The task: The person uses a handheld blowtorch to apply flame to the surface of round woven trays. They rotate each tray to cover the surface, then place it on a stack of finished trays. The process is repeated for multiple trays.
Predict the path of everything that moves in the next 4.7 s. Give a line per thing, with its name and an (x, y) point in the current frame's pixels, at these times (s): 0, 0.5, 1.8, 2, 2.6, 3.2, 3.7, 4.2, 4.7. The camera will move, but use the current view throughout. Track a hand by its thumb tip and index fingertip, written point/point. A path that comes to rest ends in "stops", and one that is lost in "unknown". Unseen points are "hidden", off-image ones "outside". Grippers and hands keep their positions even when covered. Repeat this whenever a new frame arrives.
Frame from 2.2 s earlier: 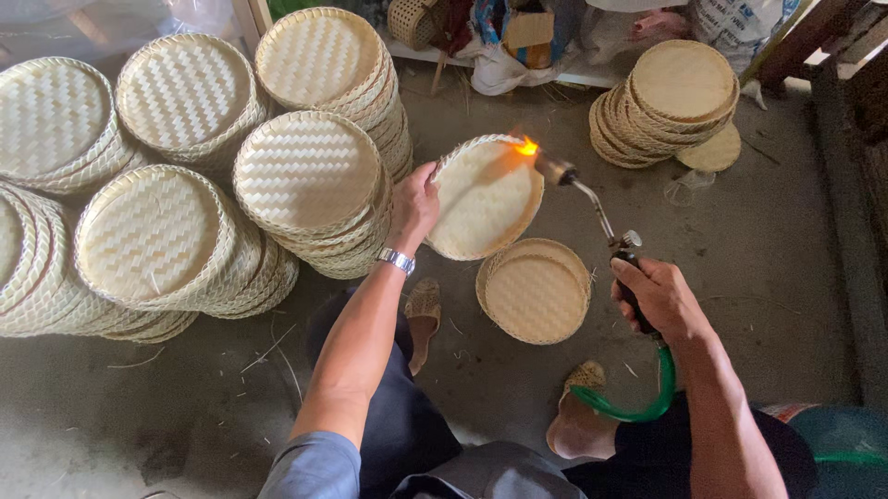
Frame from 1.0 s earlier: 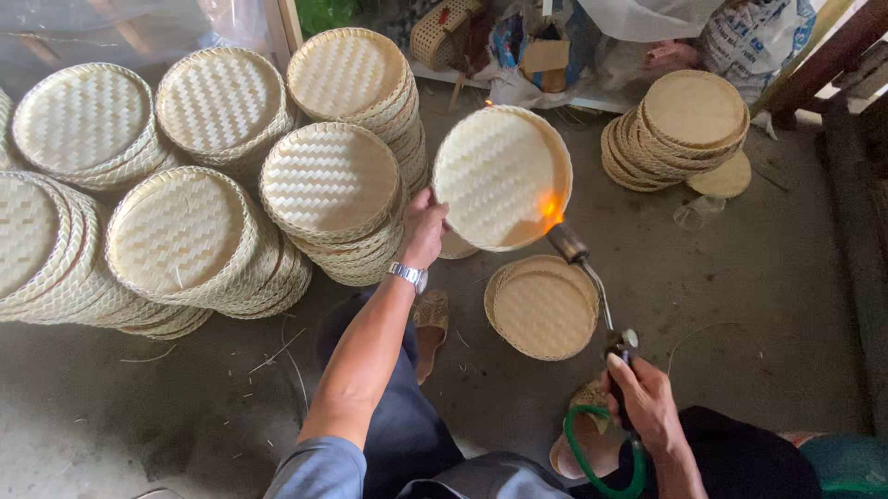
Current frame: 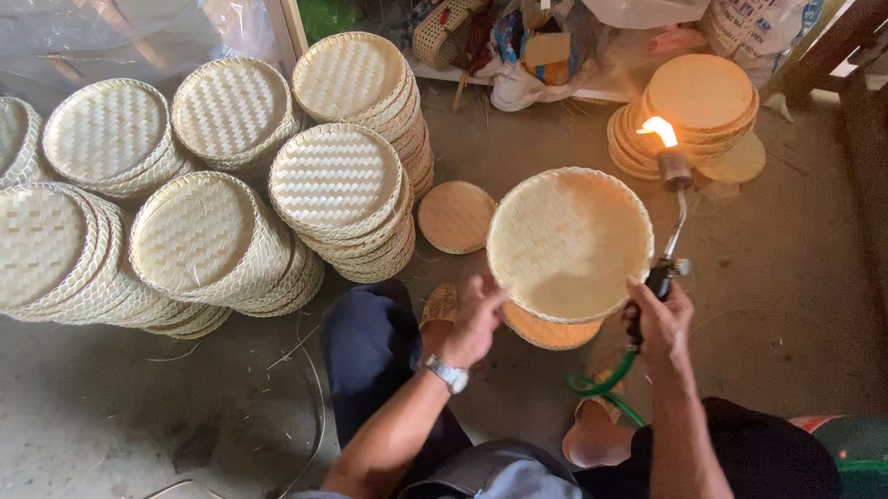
blowtorch with green hose: (666, 262) (669, 274) (617, 284) (603, 298) (660, 313) (597, 315) (624, 313) (629, 307) (638, 296)
round woven bamboo tray: (570, 244) (570, 296) (507, 233) (503, 242) (521, 244) (512, 218) (483, 191) (489, 195) (492, 206)
left hand: (502, 285)/(495, 271) (501, 252)/(508, 252) (462, 238)/(463, 230) (462, 239)/(464, 222) (460, 256)/(458, 236) (465, 253)/(457, 232) (440, 237)/(434, 216) (439, 230)/(433, 206) (435, 230)/(437, 209)
right hand: (634, 283)/(640, 287) (649, 307)/(658, 306) (616, 311)/(618, 338) (606, 321)/(613, 347) (655, 337)/(657, 366) (600, 340)/(614, 366) (623, 342)/(632, 369) (633, 331)/(643, 358) (641, 315)/(653, 346)

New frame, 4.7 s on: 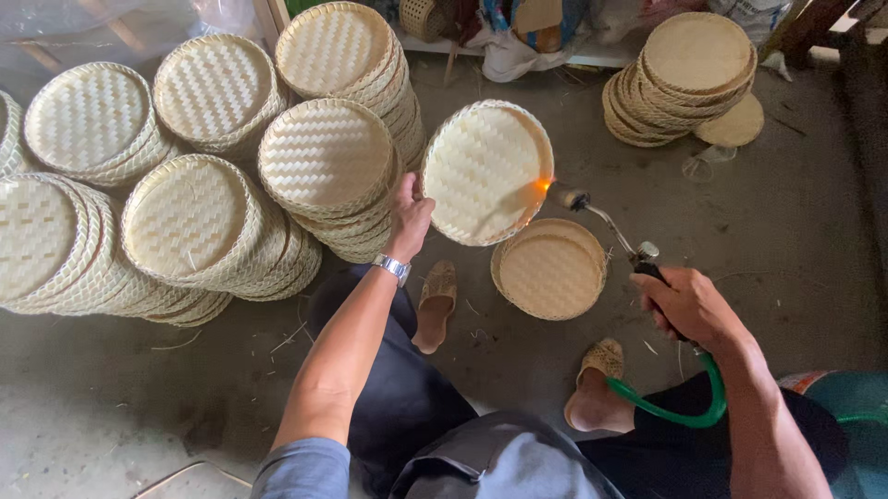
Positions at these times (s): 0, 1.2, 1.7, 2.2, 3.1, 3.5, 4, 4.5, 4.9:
blowtorch with green hose: (635, 256) (629, 221) (589, 219) (588, 256) (669, 273) (602, 279) (586, 289) (605, 291) (617, 282)
round woven bamboo tray: (487, 173) (494, 193) (513, 201) (518, 204) (498, 225) (506, 219) (498, 189) (462, 157) (468, 150)
left hand: (430, 200)/(431, 179) (438, 212)/(435, 188) (457, 218)/(453, 191) (472, 214)/(458, 175) (496, 233)/(486, 228) (474, 202)/(479, 207) (460, 195)/(465, 191) (414, 180)/(424, 172) (407, 174)/(414, 163)
right hand: (639, 275)/(651, 305) (633, 243)/(641, 275) (598, 240)/(607, 271) (596, 278)/(607, 305) (668, 295)/(665, 322) (608, 300)/(613, 327) (591, 310)/(603, 335) (607, 315)/(614, 342) (628, 301)/(633, 330)

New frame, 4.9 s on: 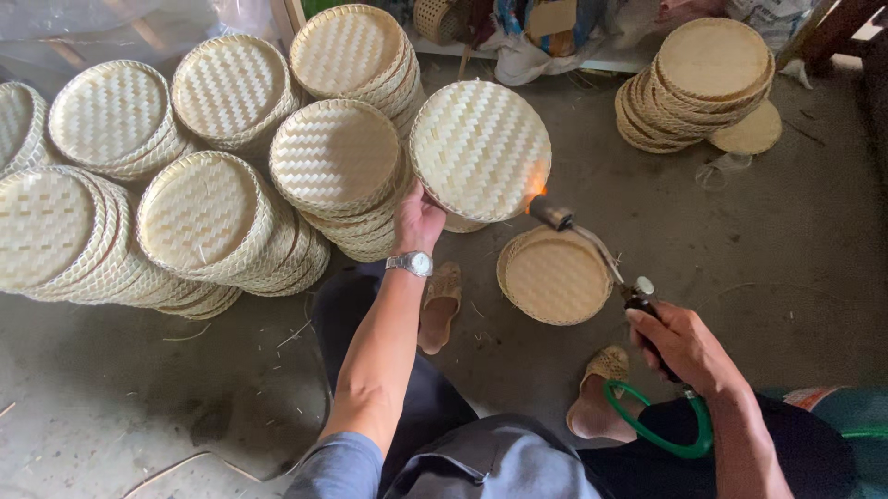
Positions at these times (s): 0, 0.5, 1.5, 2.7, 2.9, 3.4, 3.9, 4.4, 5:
blowtorch with green hose: (626, 288) (654, 283) (658, 290) (613, 288) (621, 285) (690, 243) (718, 275) (699, 267) (667, 233)
round woven bamboo tray: (480, 151) (495, 149) (498, 161) (474, 176) (477, 184) (466, 216) (460, 193) (452, 203) (452, 203)
left hand: (418, 174)/(425, 163) (415, 164)/(423, 152) (417, 150)/(424, 144) (450, 170)/(454, 166) (461, 174)/(463, 171) (482, 248)/(484, 247) (470, 245)/(470, 243) (498, 283)/(483, 267) (511, 302)/(509, 301)
right hand: (637, 308)/(642, 338) (664, 302)/(665, 335) (665, 309)/(665, 340) (623, 314)/(639, 346) (628, 307)/(641, 338) (690, 260)/(690, 286) (716, 299)/(719, 323) (701, 291)/(704, 312) (670, 254)/(674, 280)

